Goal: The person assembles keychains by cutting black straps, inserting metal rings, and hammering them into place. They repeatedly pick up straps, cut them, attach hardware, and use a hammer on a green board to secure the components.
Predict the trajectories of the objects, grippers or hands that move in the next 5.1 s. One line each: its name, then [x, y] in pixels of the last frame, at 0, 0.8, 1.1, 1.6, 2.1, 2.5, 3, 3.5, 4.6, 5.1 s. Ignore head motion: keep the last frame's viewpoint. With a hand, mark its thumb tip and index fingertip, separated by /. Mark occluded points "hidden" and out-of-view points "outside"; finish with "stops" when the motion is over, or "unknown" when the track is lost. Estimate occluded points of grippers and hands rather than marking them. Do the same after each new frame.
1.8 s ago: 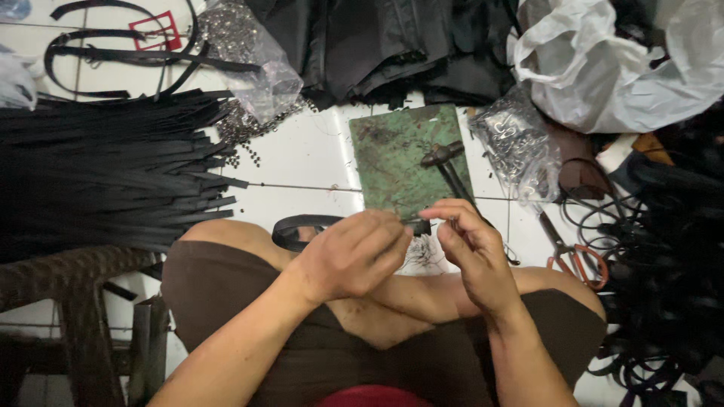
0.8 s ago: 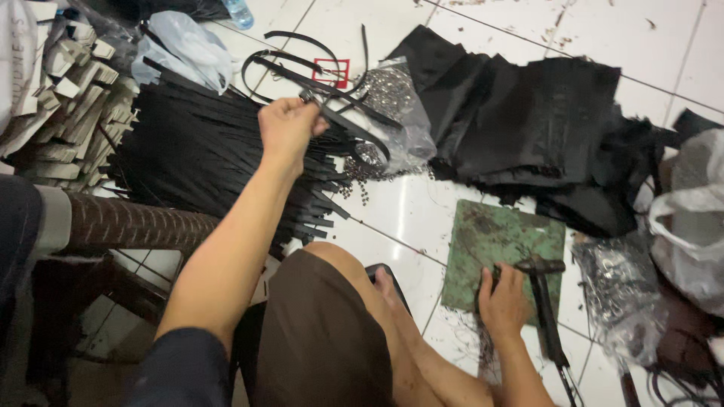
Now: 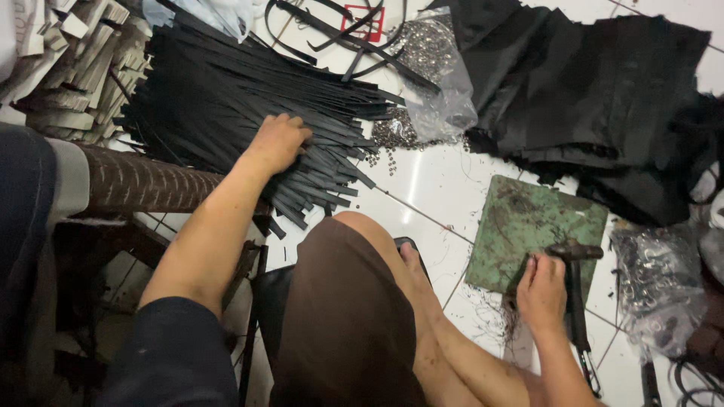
flat black strap: hidden [517, 273] [537, 284] [537, 283] [541, 281] [555, 295] [522, 268] [526, 264] [538, 279] [553, 293]
silver snap hook clasp: hidden hidden hidden hidden hidden [628, 336] [603, 313] [592, 297] [575, 285] [575, 285]
small black thread snips: [589, 373] [589, 373] [589, 373] [589, 373] [589, 373] [589, 373] [589, 373] [589, 373] [629, 358] [566, 339]
left hand: [301, 152]/[306, 141] [550, 297]/[541, 292] [554, 304]/[549, 302] [553, 296]/[553, 299] [562, 299]/[557, 297] [590, 317]/[584, 309] [547, 287]/[541, 284] [551, 266]/[547, 280] [557, 291]/[557, 297] [569, 307]/[574, 317]
right hand: [530, 264]/[534, 257] [556, 288]/[551, 280] [673, 327]/[665, 319] [646, 320]/[645, 315] [672, 351]/[670, 339] [576, 320]/[581, 306] [562, 296]/[574, 282] [564, 283]/[568, 278] [635, 358]/[628, 350] [585, 340]/[538, 325]

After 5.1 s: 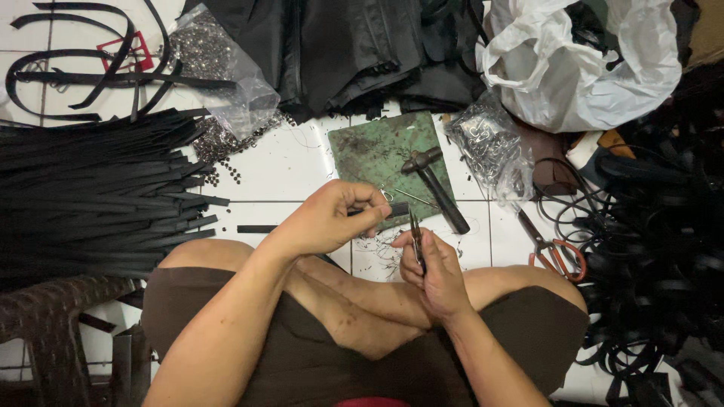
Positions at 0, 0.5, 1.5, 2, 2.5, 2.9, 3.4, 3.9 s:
flat black strap: [368, 211] [368, 213] [376, 210] [332, 180] [330, 186] [344, 202] [361, 214] [367, 220]
silver snap hook clasp: [388, 194] [388, 194] [388, 194] [388, 194] [394, 201] [399, 206] [393, 212] [402, 217]
small black thread snips: [416, 240] [413, 224] [458, 239] [481, 235] [496, 232] stops
left hand: [384, 215]/[393, 221] [388, 217]/[393, 224] [382, 211]/[388, 208] [343, 183]/[350, 184] [344, 189]/[351, 189] [356, 204]/[365, 208] [370, 215]/[379, 220] [383, 222]/[390, 225]
right hand: [428, 231]/[395, 241] [423, 218]/[397, 234] [450, 229]/[443, 229] [481, 200]/[490, 203] [388, 195]/[387, 189] [405, 210]/[403, 200] [394, 213]/[390, 204] [400, 210]/[398, 205]

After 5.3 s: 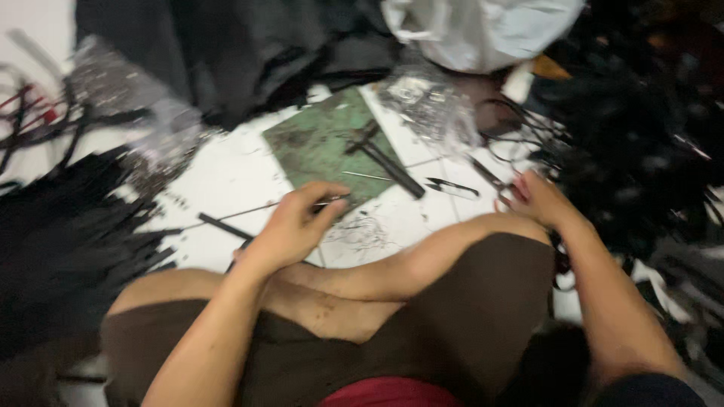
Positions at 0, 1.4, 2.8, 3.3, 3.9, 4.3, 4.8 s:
flat black strap: [315, 207] [293, 210] [294, 207] [293, 202] [314, 206] [324, 194] [325, 204]
silver snap hook clasp: [337, 198] [289, 207] [290, 203] [290, 201] [307, 200] [318, 200] [331, 200]
orange-handled scissors: [507, 190] [360, 260] [447, 219] [513, 199] stops
left hand: [342, 204]/[350, 194] [318, 204]/[323, 198] [310, 208]/[316, 197] [313, 197]/[320, 189] [324, 208]/[312, 170] [326, 195]/[323, 194] [335, 197]/[337, 189]
right hand: [508, 204]/[522, 193] [372, 271]/[364, 264] [443, 223]/[434, 204] [521, 208]/[516, 200] [339, 198]/[337, 197] [350, 190]/[354, 193] [336, 195]/[318, 181]

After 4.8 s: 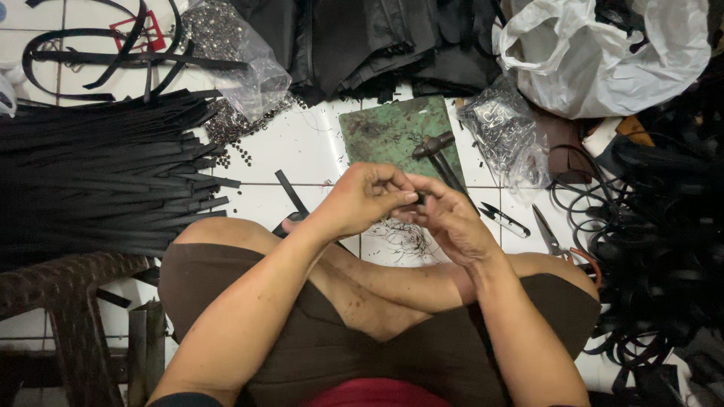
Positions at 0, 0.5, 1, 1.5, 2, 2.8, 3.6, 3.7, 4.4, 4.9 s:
flat black strap: [402, 200] [400, 202] [402, 203] [401, 204] [396, 199] [324, 185] [355, 175] [358, 180] [336, 188] [337, 190]
silver snap hook clasp: [419, 198] [415, 196] [420, 198] [421, 199] [426, 195] [376, 178] [382, 179] stops
left hand: [412, 196]/[415, 189] [409, 197]/[409, 190] [402, 206]/[406, 202] [400, 207]/[405, 204] [388, 199]/[388, 199] [278, 169]/[291, 167] [361, 171]/[359, 183] [355, 169]/[354, 187] [359, 181]/[359, 178] [362, 183]/[362, 180]
right hand: [423, 195]/[400, 176] [417, 201]/[412, 198] [414, 202]/[412, 200] [416, 202]/[412, 206] [418, 199]/[415, 202] [367, 177]/[377, 185] [372, 182]/[379, 179] stops

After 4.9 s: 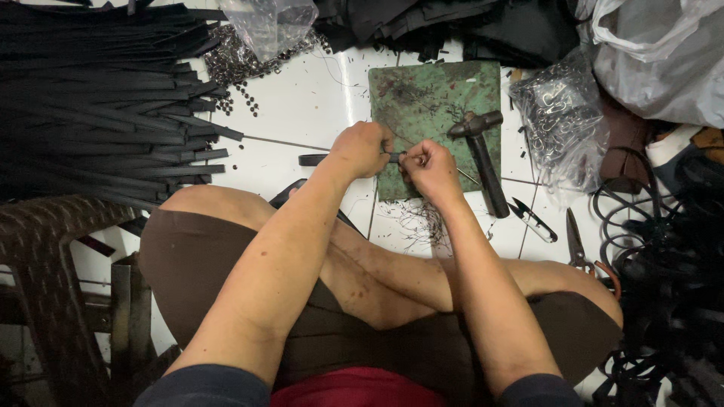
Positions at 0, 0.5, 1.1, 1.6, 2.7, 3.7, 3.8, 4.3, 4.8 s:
flat black strap: [356, 159] [340, 158] stops
thin metal punch rod: [466, 175] [466, 175] [466, 175] hidden [421, 149] [411, 151] stops
dark-handled hammer: [484, 157] [484, 157] [484, 157] [484, 157] [484, 157] [484, 157] [484, 157] [486, 152] [436, 170]
left hand: [386, 156]/[386, 152] [388, 163]/[387, 159] [390, 161]/[387, 160] [390, 159]/[384, 160] [391, 158]/[384, 158] [417, 153]/[419, 148] [411, 152]/[414, 147] [404, 156]/[404, 154] [402, 157]/[400, 161]
right hand: [403, 160]/[404, 159] [406, 160]/[406, 158] [414, 162]/[411, 161] [449, 170]/[453, 163] [421, 149]/[425, 144] [408, 160]/[406, 157] [407, 159]/[404, 155] [478, 157]/[493, 153] [431, 181]/[443, 186]

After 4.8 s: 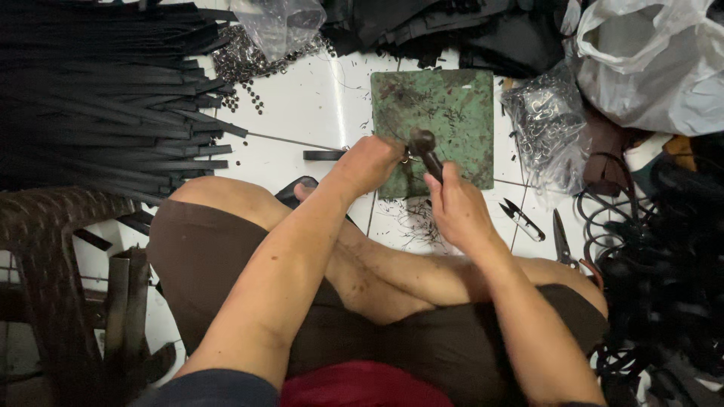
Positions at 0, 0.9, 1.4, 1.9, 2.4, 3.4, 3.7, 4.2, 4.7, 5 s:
flat black strap: [336, 155] [335, 157] [336, 160] [339, 163] [373, 169] [236, 60] [261, 60] [239, 87] outside outside
silver snap hook clasp: [408, 158] [410, 158] [412, 155] [414, 153] [385, 128] [238, 2] outside outside hidden hidden
thin metal punch rod: [405, 148] [397, 149] [397, 138] [408, 165] [436, 155] [429, 151] stops
dark-handled hammer: [433, 166] [467, 139] [479, 160] stops
left hand: [399, 156]/[396, 159] [396, 160]/[399, 158] [388, 159]/[391, 146] [398, 160]/[388, 152] [390, 113]/[388, 111] [237, 37]/[237, 31] [264, 45]/[265, 35] [210, 27]/[212, 23] outside [35, 26]/[55, 38]
right hand: [428, 176]/[439, 182] [458, 150]/[468, 163] [409, 150]/[419, 141] [413, 165]/[417, 178] [450, 173]/[439, 173] [334, 62]/[333, 52] [339, 76]/[342, 72] [406, 170]/[409, 157] [417, 191]/[417, 177] [415, 187]/[416, 177]

